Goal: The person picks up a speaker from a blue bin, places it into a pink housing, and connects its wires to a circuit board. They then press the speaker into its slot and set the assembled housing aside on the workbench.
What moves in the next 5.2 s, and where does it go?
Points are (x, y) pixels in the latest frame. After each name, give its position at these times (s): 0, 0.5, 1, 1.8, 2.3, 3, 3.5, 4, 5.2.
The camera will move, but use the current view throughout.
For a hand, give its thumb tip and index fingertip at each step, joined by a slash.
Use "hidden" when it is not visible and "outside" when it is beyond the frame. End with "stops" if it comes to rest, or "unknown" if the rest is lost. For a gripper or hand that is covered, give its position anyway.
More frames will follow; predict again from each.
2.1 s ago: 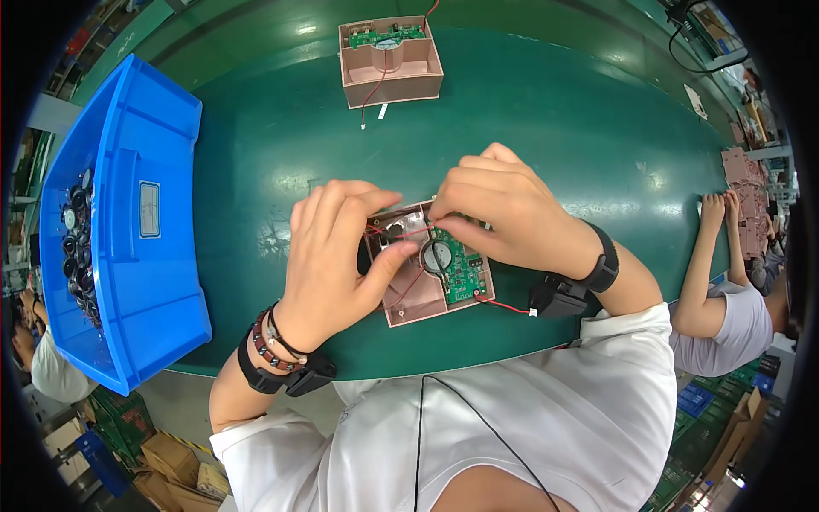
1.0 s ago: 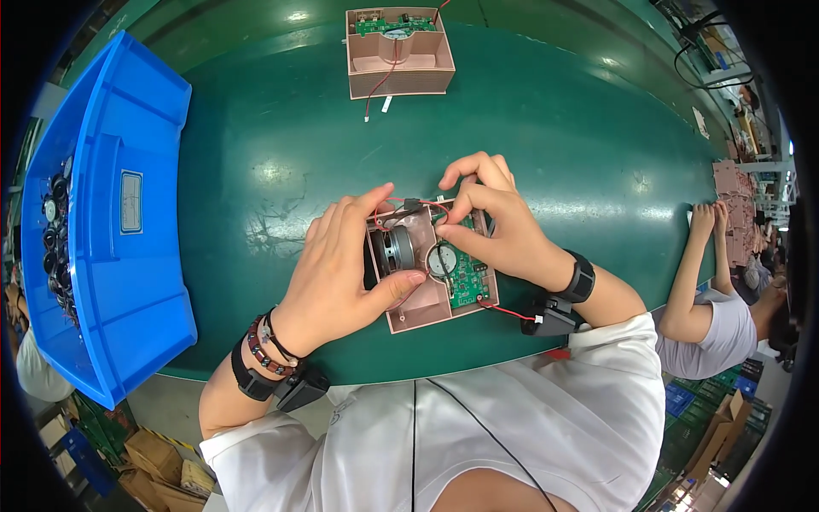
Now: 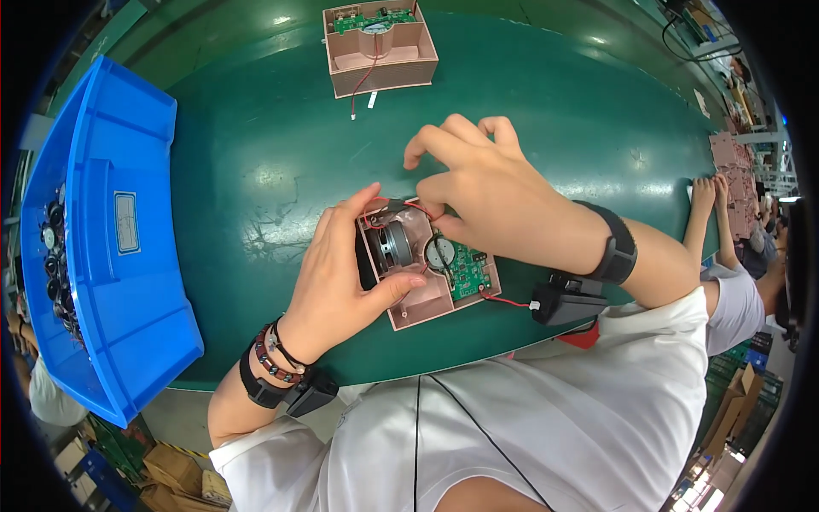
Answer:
pink housing with circuit board: (429, 262) (482, 304) (640, 193) (688, 210) (679, 193) (672, 200) (611, 233) (633, 114) (665, 100)
left hand: (419, 285)/(374, 187) (336, 160)/(309, 108) (424, 94)/(423, 63) (520, 191)/(521, 186) (523, 195)/(519, 188) (518, 190)/(519, 188) (410, 222)/(423, 177) (52, 248)/(44, 233) (32, 242)/(23, 249)
right hand: (443, 211)/(451, 211) (444, 314)/(453, 298) (541, 228)/(553, 223) (536, 198)/(544, 192) (535, 199)/(546, 193) (533, 193)/(543, 188) (528, 274)/(543, 262) (585, 141)/(591, 125) (438, 64)/(436, 37)

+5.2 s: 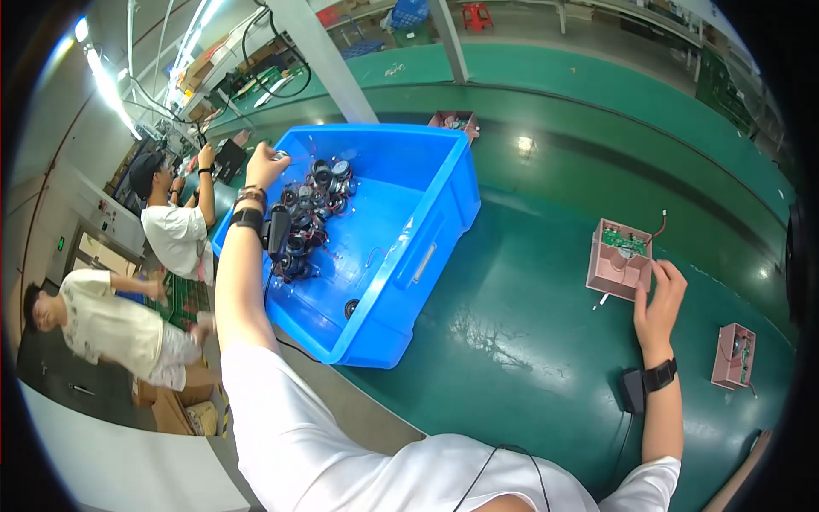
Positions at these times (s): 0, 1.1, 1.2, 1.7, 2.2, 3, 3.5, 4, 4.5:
pink housing with circuit board: (621, 260) (592, 358) (584, 378) (590, 392) (590, 392) (554, 396) (592, 392) (592, 417) (584, 415)
round black speaker with wires: (278, 157) (440, 374) (519, 381) (562, 422) (571, 396) (578, 377) (649, 363) (618, 397) (585, 406)
left hand: (288, 159)/(275, 152) (450, 398)/(431, 319) (511, 420)/(523, 351) (556, 435)/(584, 374) (565, 375)/(586, 374) (522, 417)/(537, 366) (551, 378)/(564, 371) (578, 435)/(613, 394) (570, 425)/(585, 379)
right hand: (643, 288)/(650, 271) (587, 400)/(602, 396) (574, 427)/(590, 419) (554, 446)/(576, 401) (564, 423)/(590, 377) (568, 400)/(592, 362) (621, 372)/(667, 333) (607, 404)/(624, 400) (578, 427)/(589, 402)

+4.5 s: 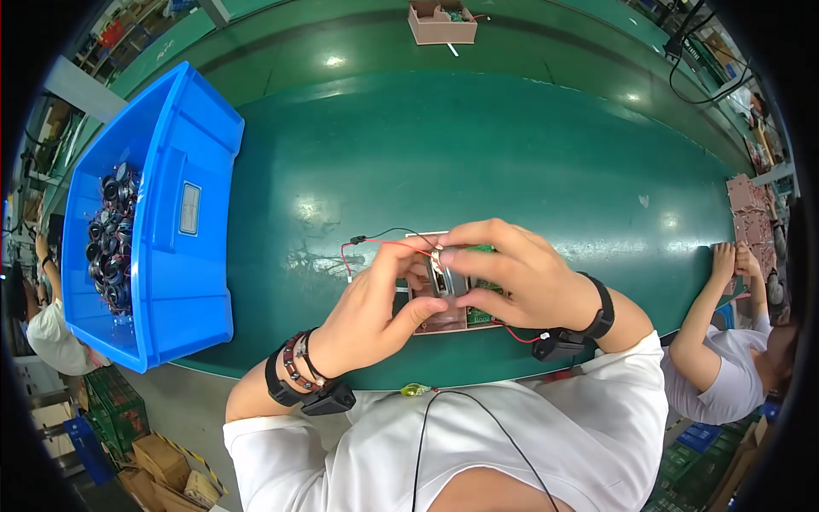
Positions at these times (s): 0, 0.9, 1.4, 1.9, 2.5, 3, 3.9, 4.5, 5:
pink housing with circuit board: (454, 284) (462, 291) (465, 291) (458, 289) (457, 298) (454, 296) (462, 301) (458, 296) (454, 297)
pink housing with circuit board: (443, 22) (515, 30) (481, 40) (474, 96) stops
round black speaker with wires: (449, 273) outside (501, 11) (481, 141) (435, 280) (432, 277) (430, 282) stops
left hand: (444, 304)/(428, 240) (427, 330)/(430, 298) (427, 326)/(432, 297) (420, 325)/(424, 303) (425, 355)/(424, 335) (417, 351)/(420, 335) (417, 357)/(418, 344) (414, 351)/(415, 343) (418, 357)/(423, 335)
right hand: (460, 301)/(448, 265) (457, 5)/outside (481, 14)/outside (472, 164)/(492, 116) (450, 303)/(438, 264) (451, 303)/(438, 266) (448, 308)/(444, 272) (454, 304)/(444, 265) (455, 307)/(447, 275)

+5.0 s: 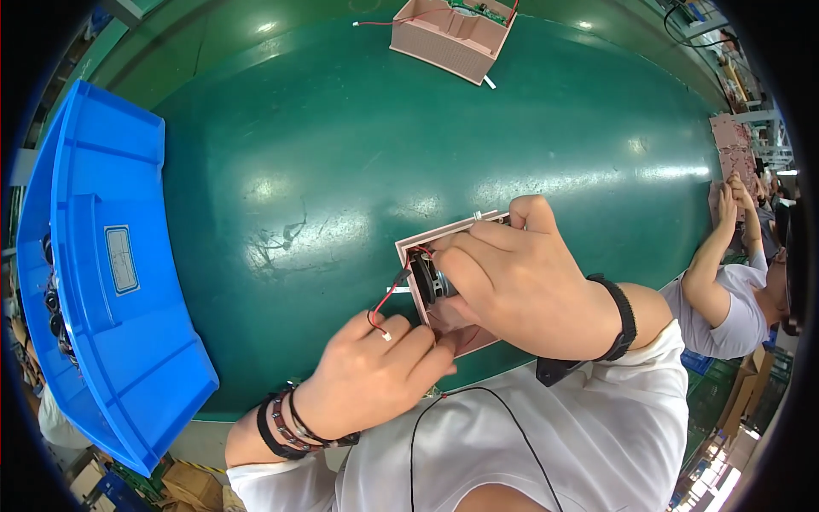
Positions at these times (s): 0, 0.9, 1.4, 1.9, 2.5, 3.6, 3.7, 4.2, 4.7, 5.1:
left hand: (433, 361)/(436, 339) (382, 302)/(422, 283) (404, 279)/(403, 244) (469, 225)/(457, 213) (462, 239)/(454, 227) (424, 263)/(417, 225) (425, 260)/(420, 226) (426, 255)/(417, 211) (449, 241)/(446, 237) (442, 240)/(440, 232)
right hand: (467, 298)/(455, 266) (456, 291)/(433, 254) (467, 183)/(445, 144) (501, 192)/(502, 180) (490, 226)/(492, 220) (480, 249)/(489, 243) (482, 242)/(493, 237) (473, 225)/(482, 219) (469, 238)/(477, 229) (471, 233)/(478, 228)

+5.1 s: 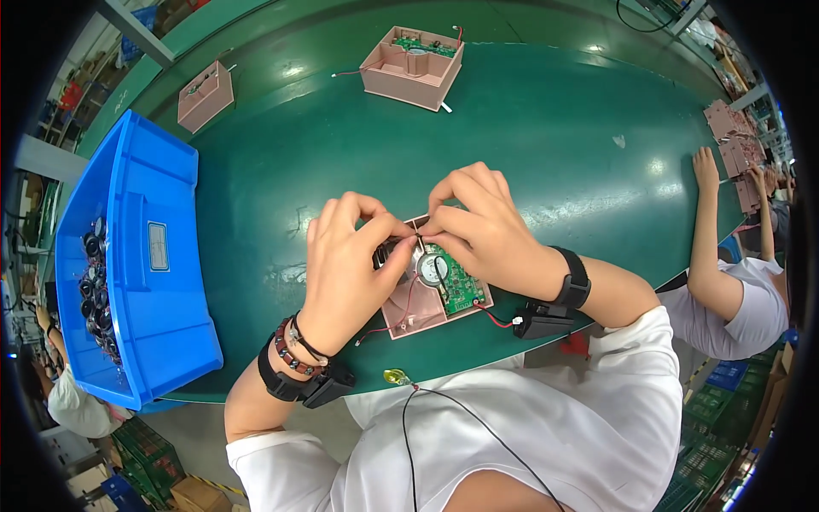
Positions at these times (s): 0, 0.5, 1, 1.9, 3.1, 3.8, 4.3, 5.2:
pink housing with circuit board: (431, 275) (424, 273) (429, 278) (429, 277) (427, 266) (623, 88) (623, 88) hidden
pink housing with circuit board: (412, 68) (412, 68) (412, 68) (412, 68) (412, 68) (338, 138) (265, 183) (265, 183)
pink housing with circuit board: (205, 96) (205, 96) (205, 96) (205, 96) (205, 96) (412, 11) (414, 5) (406, 240)
left hand: (404, 243)/(400, 236) (386, 239)/(382, 221) (406, 243)/(402, 233) (401, 244)/(401, 238) (372, 138)/(377, 106) (349, 187)/(344, 174) unknown
right hand: (431, 237)/(434, 231) (449, 345)/(442, 326) (434, 234)/(433, 229) (439, 238)/(445, 234) (443, 327)/(446, 321) (446, 48)/(446, 24) (442, 48)/(436, 40) (438, 298)/(416, 287)

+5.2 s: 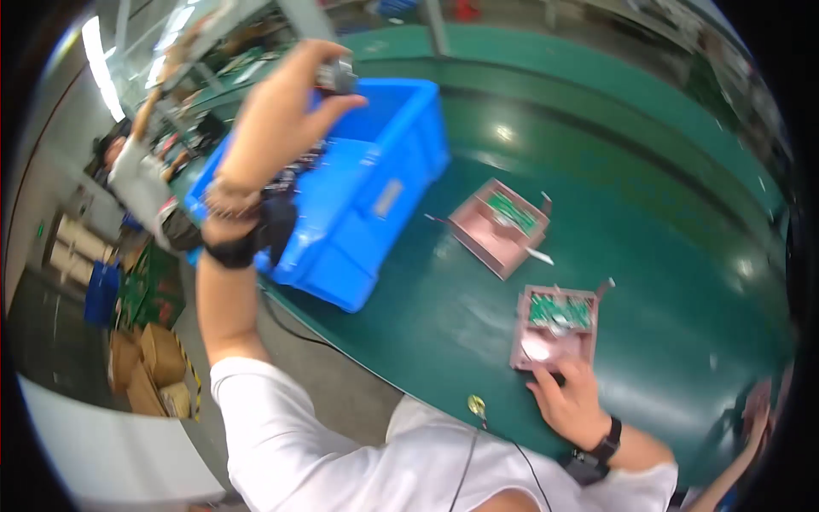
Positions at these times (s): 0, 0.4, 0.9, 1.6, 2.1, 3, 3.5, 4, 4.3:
pink housing with circuit board: (555, 329) (577, 322) (577, 322) (559, 320) (544, 368) (537, 370) stops
round black speaker with wires: (335, 77) (547, 366) (544, 383) (637, 312) (550, 350) (525, 369) stops
left hand: (358, 102)/(347, 61) (532, 388)/(561, 341) (542, 406)/(541, 349) (525, 366)/(531, 351) (502, 344)/(513, 333) (488, 405)/(524, 344) (488, 402)/(520, 352) (485, 403)/(507, 375) (487, 405)/(505, 375)
right hand: (538, 382)/(537, 364) (549, 399)/(578, 348) (538, 407)/(545, 371) (621, 346)/(649, 297) (547, 375)/(579, 331) (518, 394)/(543, 363) stops

